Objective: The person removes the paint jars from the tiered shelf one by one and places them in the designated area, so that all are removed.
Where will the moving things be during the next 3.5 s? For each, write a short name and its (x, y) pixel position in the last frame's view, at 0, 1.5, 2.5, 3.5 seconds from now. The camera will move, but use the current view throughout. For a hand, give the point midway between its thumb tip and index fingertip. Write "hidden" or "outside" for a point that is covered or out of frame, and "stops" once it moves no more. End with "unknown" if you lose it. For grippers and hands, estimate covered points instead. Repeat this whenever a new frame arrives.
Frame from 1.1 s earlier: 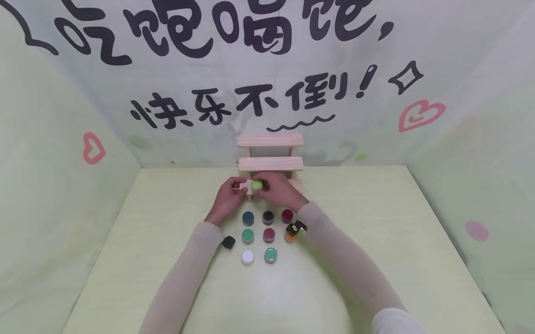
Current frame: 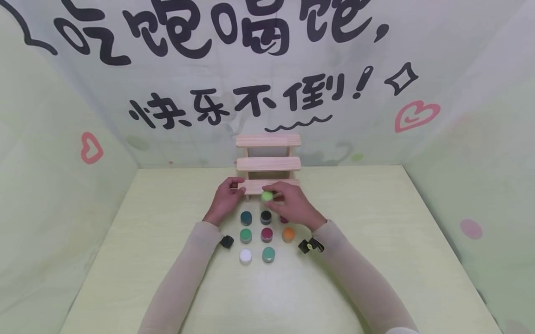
paint jar with light green lid: (267, 198) (283, 226) (291, 247) (292, 252)
right hand: (264, 198) (281, 228) (291, 249) (291, 257)

